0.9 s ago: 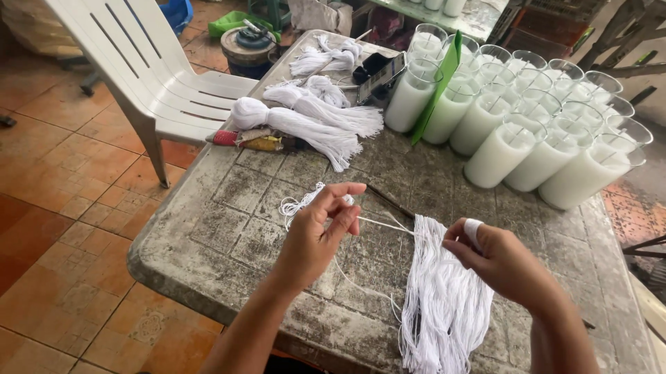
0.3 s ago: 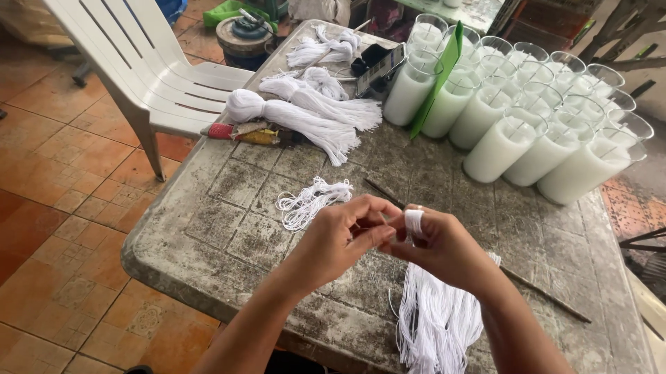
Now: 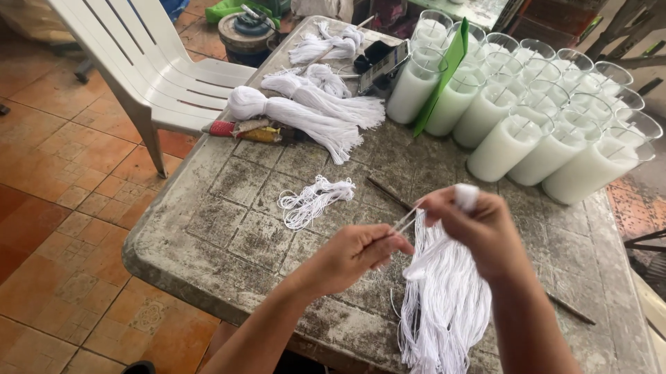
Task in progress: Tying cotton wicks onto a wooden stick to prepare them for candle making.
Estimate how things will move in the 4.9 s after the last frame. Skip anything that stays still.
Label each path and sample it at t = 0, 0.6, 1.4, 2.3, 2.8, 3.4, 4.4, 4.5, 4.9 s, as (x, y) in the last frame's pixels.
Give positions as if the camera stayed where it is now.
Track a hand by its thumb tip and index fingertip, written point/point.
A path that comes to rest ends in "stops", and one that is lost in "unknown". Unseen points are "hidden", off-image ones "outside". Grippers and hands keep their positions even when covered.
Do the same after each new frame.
small bundle of white cotton wicks: (465, 197) (510, 222) (504, 226) (390, 244) (490, 208) (393, 218) (432, 233) (434, 233) (425, 246)
single white cotton string: (404, 221) (387, 265) (416, 239) (364, 253) (395, 215) (357, 229) (375, 254) (378, 254) (393, 270)
left hand: (395, 245)/(407, 245) (345, 252)/(345, 251) (351, 257)/(345, 260) (363, 255)/(350, 252) (327, 234)/(338, 241) (346, 237)/(345, 243) (392, 265)/(392, 261) (403, 282)/(400, 285) (393, 247)/(386, 247)
right hand: (430, 206)/(425, 206) (487, 214)/(481, 221) (488, 217)/(485, 225) (365, 262)/(366, 250) (455, 201)/(458, 202) (362, 234)/(359, 229) (398, 245)/(400, 244) (399, 244)/(402, 242) (397, 259)/(397, 255)

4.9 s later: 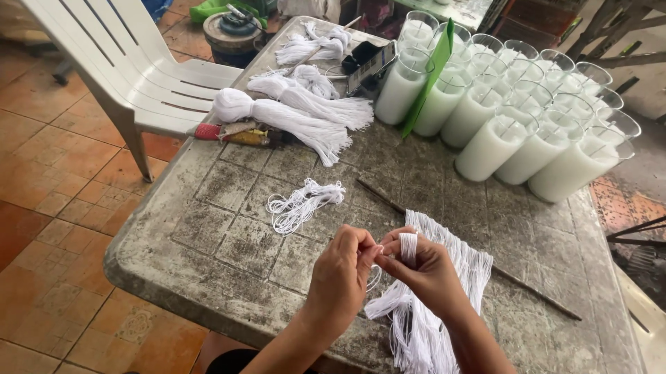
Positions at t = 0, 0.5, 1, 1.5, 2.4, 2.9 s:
single white cotton string: (376, 272) (381, 254) (369, 272) (365, 248) (389, 249) (377, 251)
left hand: (376, 250)/(369, 250) (375, 260)/(375, 248) (374, 252)/(368, 255) (349, 240)/(353, 244) (384, 246)/(374, 238) (370, 251)/(364, 246)
right hand: (380, 261)/(380, 258) (393, 252)/(386, 255) (383, 257)/(376, 257) (385, 255)/(379, 262) (404, 243)/(384, 232) (446, 229)/(418, 215)

